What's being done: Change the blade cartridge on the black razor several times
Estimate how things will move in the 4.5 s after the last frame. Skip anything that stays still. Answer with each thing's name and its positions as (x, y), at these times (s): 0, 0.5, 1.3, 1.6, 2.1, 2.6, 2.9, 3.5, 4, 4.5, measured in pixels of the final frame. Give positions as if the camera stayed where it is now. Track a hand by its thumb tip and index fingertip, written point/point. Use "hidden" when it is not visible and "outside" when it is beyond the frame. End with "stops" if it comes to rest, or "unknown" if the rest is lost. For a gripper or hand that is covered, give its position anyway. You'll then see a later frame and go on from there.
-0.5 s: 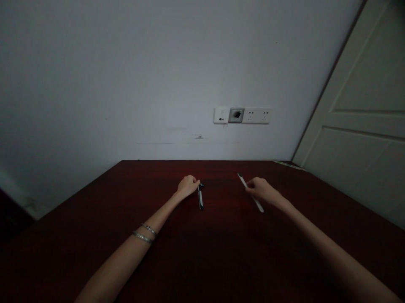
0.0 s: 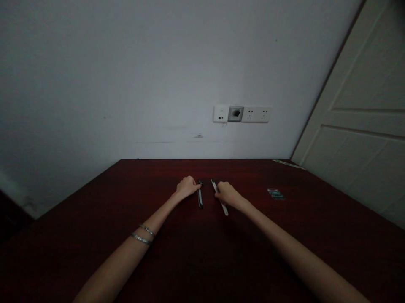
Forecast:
clear pack of teal blade cartridges: (275, 194) (275, 194) (275, 194) (274, 194) (273, 192) (271, 192) (252, 191) (228, 191) stops
left hand: (200, 185)/(196, 189) (201, 187)/(196, 190) (199, 183)/(195, 189) (199, 184)/(195, 190) (200, 184)/(195, 191) (198, 181)/(194, 188) (197, 179)/(193, 186) (187, 177)/(185, 180) (188, 180)/(185, 179) (188, 181)/(188, 179)
right hand: (218, 194)/(218, 193) (215, 197)/(214, 194) (273, 194)/(267, 179) (282, 198)/(267, 179) (283, 198)/(269, 188) (277, 197)/(269, 190) (256, 197)/(252, 191) (233, 197)/(226, 187) (240, 183)/(237, 177) (244, 185)/(242, 180)

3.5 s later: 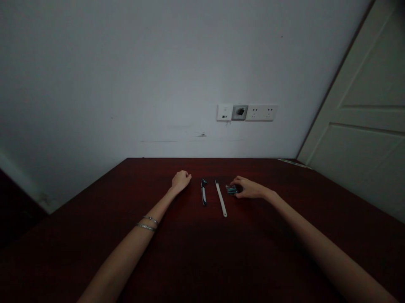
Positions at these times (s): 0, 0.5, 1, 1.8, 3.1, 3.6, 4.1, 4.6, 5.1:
black and silver razor: (204, 193) (204, 193) (204, 193) (204, 193) (204, 193) (210, 182) (218, 187) (223, 189) (220, 192)
razor blade cartridge: (204, 181) (204, 181) (204, 181) (204, 181) (205, 182) (212, 168) (221, 172) (218, 174) (212, 179)
left hand: (191, 175)/(189, 179) (191, 179)/(189, 177) (191, 180)/(192, 177) (191, 180)/(192, 177) (205, 191)/(201, 189) (213, 179)/(209, 186) (221, 184)/(217, 193) (206, 166)/(213, 173) (209, 170)/(222, 174)
right hand: (237, 196)/(229, 186) (244, 182)/(240, 175) (247, 184)/(245, 179) (248, 184)/(246, 179) (248, 184)/(245, 180) (230, 175)/(226, 176) (219, 178)/(217, 183) (219, 176)/(218, 184) (216, 179)/(216, 191)

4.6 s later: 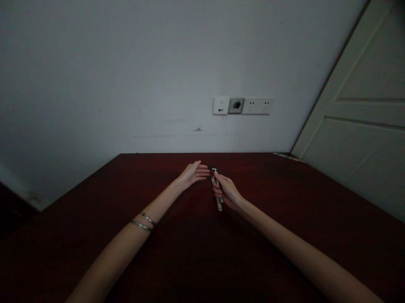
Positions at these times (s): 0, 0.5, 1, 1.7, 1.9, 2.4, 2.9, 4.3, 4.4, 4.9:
black and silver razor: (218, 184) (215, 188) (218, 186) (221, 171) (221, 163) (208, 162) (206, 159) (205, 166) stops
white toothbrush: (218, 202) (218, 202) (218, 202) (218, 202) (218, 202) (218, 202) (217, 193) (225, 156) (225, 156) (220, 155)
razor blade cartridge: (214, 169) (208, 175) (203, 178) (195, 182) (195, 182) (195, 182) (195, 182) hidden hidden hidden
left hand: (201, 161)/(208, 168) (205, 165)/(218, 169) (198, 163)/(208, 169) (205, 171)/(206, 172) (217, 174)/(218, 168) (214, 164)/(214, 165) (212, 161)/(212, 163) (208, 171)/(208, 171) stops
right hand: (215, 171)/(214, 179) (212, 174)/(211, 186) (215, 173)/(212, 184) (219, 164)/(215, 165) (218, 159)/(217, 157) (222, 158)/(219, 155) (215, 190)/(214, 186) (239, 164)/(226, 157) (239, 164)/(226, 157) (235, 164)/(222, 157)

